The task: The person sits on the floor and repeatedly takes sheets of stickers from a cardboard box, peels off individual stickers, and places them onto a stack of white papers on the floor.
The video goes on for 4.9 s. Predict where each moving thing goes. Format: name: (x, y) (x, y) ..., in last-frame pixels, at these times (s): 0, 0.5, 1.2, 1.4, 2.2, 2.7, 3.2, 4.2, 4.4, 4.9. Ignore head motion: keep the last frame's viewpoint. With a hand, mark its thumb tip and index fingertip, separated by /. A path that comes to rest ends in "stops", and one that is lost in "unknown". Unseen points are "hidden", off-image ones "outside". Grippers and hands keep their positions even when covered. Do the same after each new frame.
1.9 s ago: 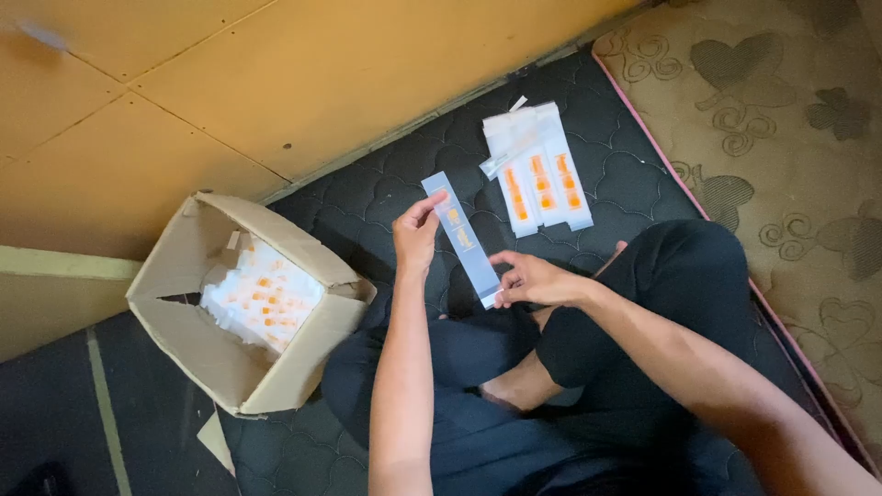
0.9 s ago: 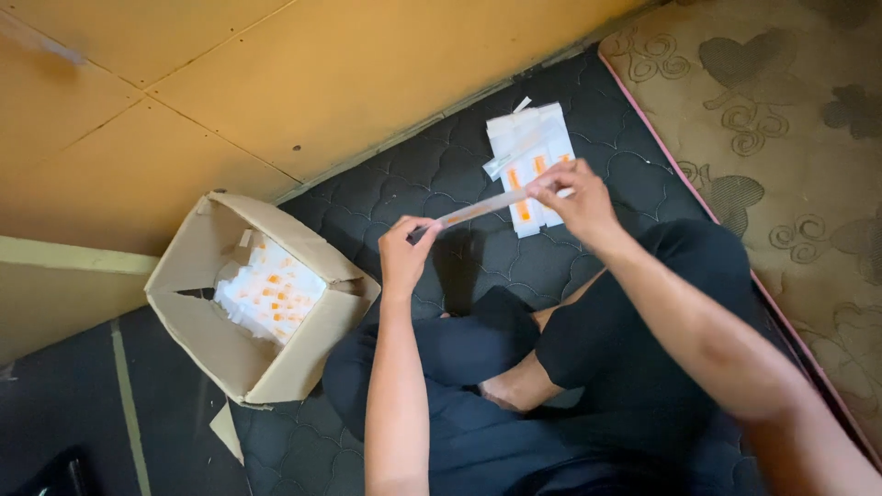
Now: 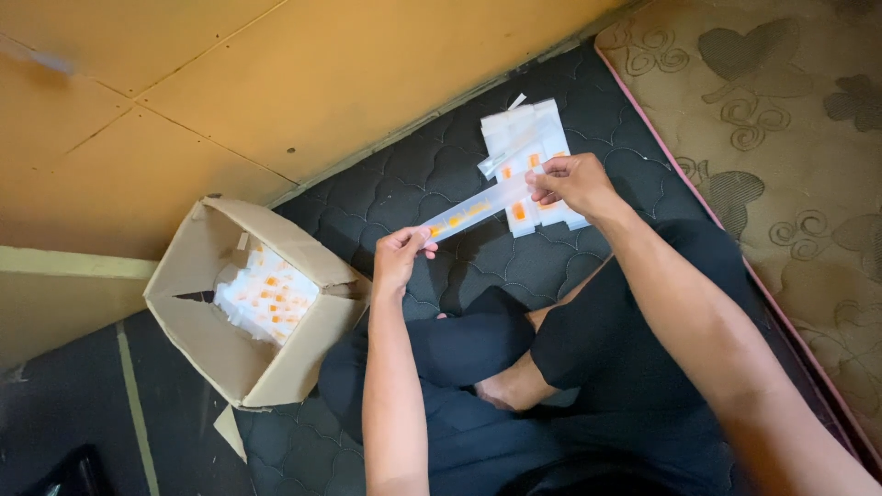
translucent plastic strip with orange print: (478, 208) (484, 207) (504, 215) (504, 227) (489, 226) (528, 168) (551, 144) (563, 147) (552, 159) (549, 164)
left hand: (427, 232)/(432, 226) (436, 235)/(440, 227) (501, 265)/(497, 256) (523, 275)/(523, 259) (468, 212)/(466, 208) (508, 165)/(507, 158) (513, 161)/(515, 140) (514, 155)/(505, 138) stops
right hand: (535, 184)/(533, 180) (533, 177)/(536, 173) (514, 204)/(513, 199) (500, 211)/(497, 203) (493, 215)/(488, 209) (528, 153)/(523, 148) (556, 137)/(552, 135) (570, 138)/(570, 132) (559, 145)/(560, 138) (552, 156)/(553, 156)

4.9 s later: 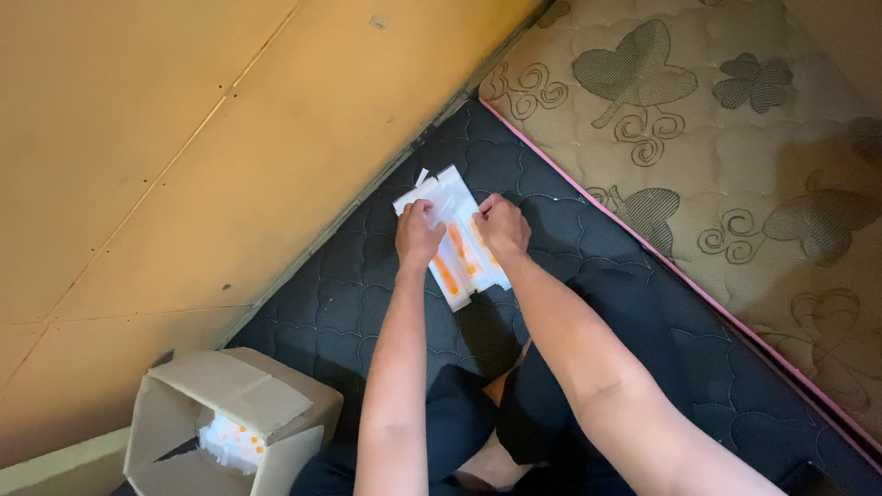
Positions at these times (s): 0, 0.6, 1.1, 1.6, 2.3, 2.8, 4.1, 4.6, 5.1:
translucent plastic strip with orange print: hidden hidden hidden hidden hidden hidden (233, 420) (174, 461) (325, 346)
left hand: (443, 227)/(432, 209) (447, 228)/(437, 210) (437, 237)/(416, 219) (299, 352)/(303, 348) (264, 412)/(260, 403) (270, 420)/(269, 405) (207, 428)/(205, 421) (153, 466)/(133, 471) (285, 382)/(282, 383)
right hand: (476, 218)/(479, 216) (477, 221)/(480, 217) (478, 212)/(482, 214) (452, 230)/(455, 225) (236, 441)/(222, 438) (309, 400)/(309, 395) (245, 436)/(241, 408) (215, 454)/(216, 440) (355, 324)/(356, 315)

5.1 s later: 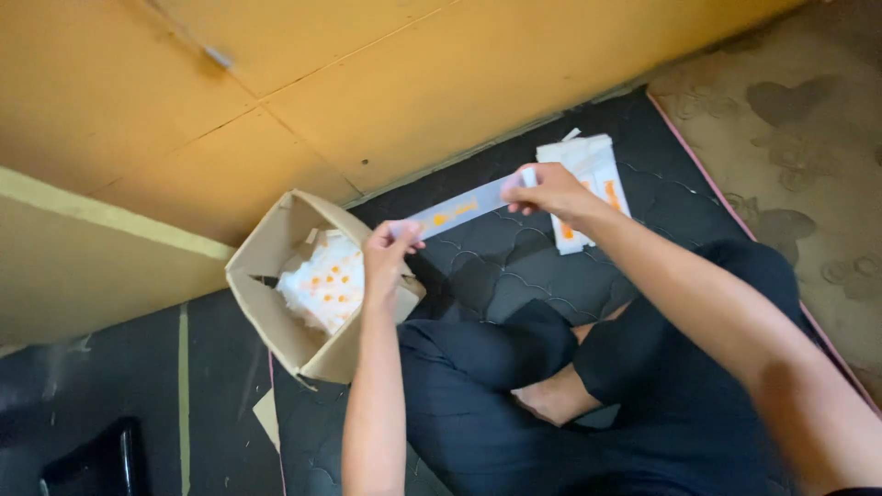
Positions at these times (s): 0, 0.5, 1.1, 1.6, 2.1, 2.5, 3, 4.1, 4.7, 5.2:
translucent plastic strip with orange print: (466, 208) (542, 212) (536, 214) stops
left hand: (416, 227)/(412, 228) (489, 229)/(496, 227) (483, 228)/(486, 222) (481, 234)/(483, 231) stops
right hand: (504, 196)/(504, 192) (599, 195)/(595, 193) (597, 195)/(595, 197) (599, 198)/(594, 199) (600, 201)/(595, 202) (602, 199)/(599, 201) (599, 196)/(595, 199) (599, 207)/(601, 195) stops

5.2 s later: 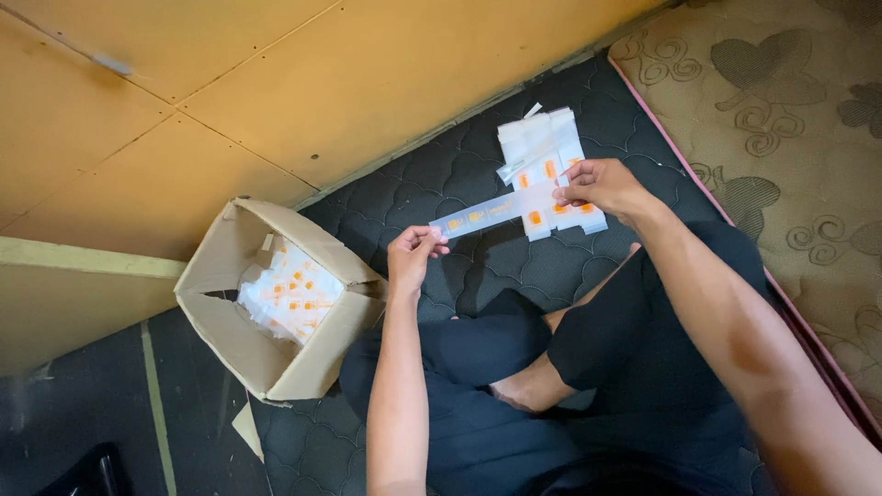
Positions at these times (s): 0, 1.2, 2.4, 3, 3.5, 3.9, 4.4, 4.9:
left hand: (438, 234)/(438, 230) (439, 234)/(439, 231) (430, 234)/(441, 226) (447, 237)/(431, 215) (448, 242)/(447, 230) (448, 241)/(448, 232) (450, 246)/(452, 235) (494, 281)/(492, 273)
right hand: (562, 196)/(562, 186) (561, 199)/(561, 189) (559, 186)/(556, 177) (561, 192)/(556, 172) (562, 195)/(557, 177) (562, 195)/(559, 180) (560, 193)/(560, 178) (525, 154)/(526, 136)

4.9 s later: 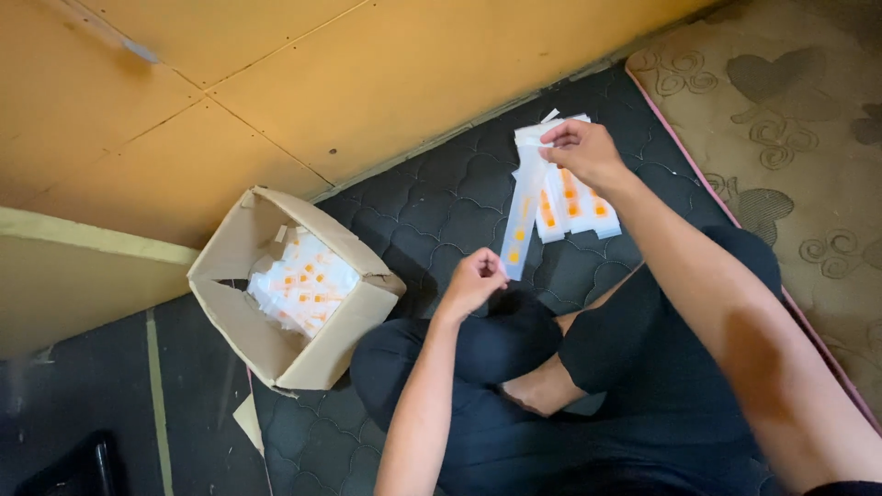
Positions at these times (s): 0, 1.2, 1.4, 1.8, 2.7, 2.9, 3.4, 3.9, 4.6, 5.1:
translucent plastic strip with orange print: (524, 209) (503, 221) (503, 221) (504, 221) (499, 228) (490, 218) (501, 246) stops
left hand: (507, 280)/(505, 272) (523, 290)/(517, 284) (522, 291)/(515, 285) (523, 292)/(516, 285) (490, 221)/(486, 213) (470, 209)/(478, 191) (483, 216)/(479, 194) (480, 220)/(476, 200) (481, 221)/(477, 200) (478, 242)/(492, 223)
right hand: (543, 156)/(544, 139) (494, 167)/(489, 161) (494, 167)/(488, 161) (493, 167)/(488, 162) (513, 251)/(519, 249) (517, 271)/(519, 270) (532, 298)/(529, 300) (534, 304)/(524, 304) (528, 307)/(514, 288) (524, 277)/(521, 277)

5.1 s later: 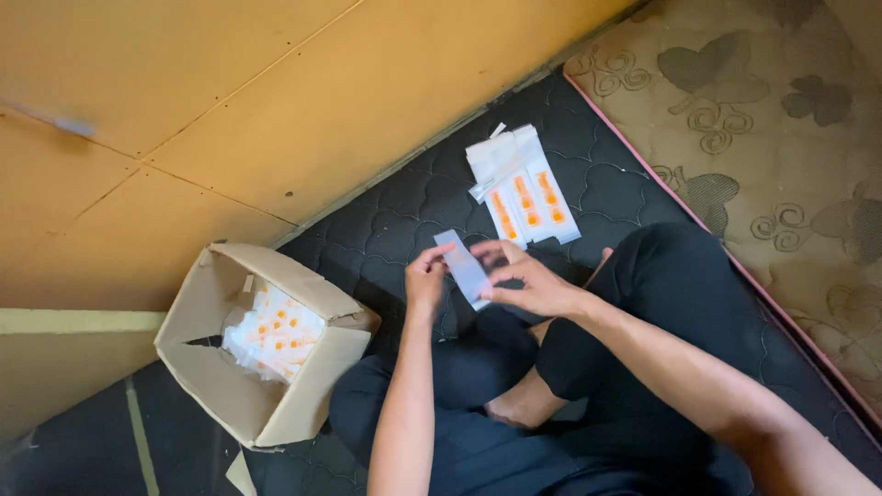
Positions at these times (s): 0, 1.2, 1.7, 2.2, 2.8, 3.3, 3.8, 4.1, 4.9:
translucent plastic strip with orange print: (464, 270) (520, 202) (547, 146) (542, 169) (547, 186) (544, 185) stops
left hand: (442, 265)/(452, 245) (533, 227)/(535, 225) (513, 203)/(508, 192) (507, 190)/(497, 170) (496, 179)/(496, 170) (497, 177)/(499, 167) (502, 179)/(505, 169) (507, 184)/(506, 169) (489, 183)/(485, 163)
right hand: (483, 299)/(481, 298) (522, 190)/(515, 182) (550, 134)/(549, 127) (547, 169)/(545, 163) (555, 177)/(554, 172) (553, 176)/(553, 167) (546, 180)/(548, 175) stops

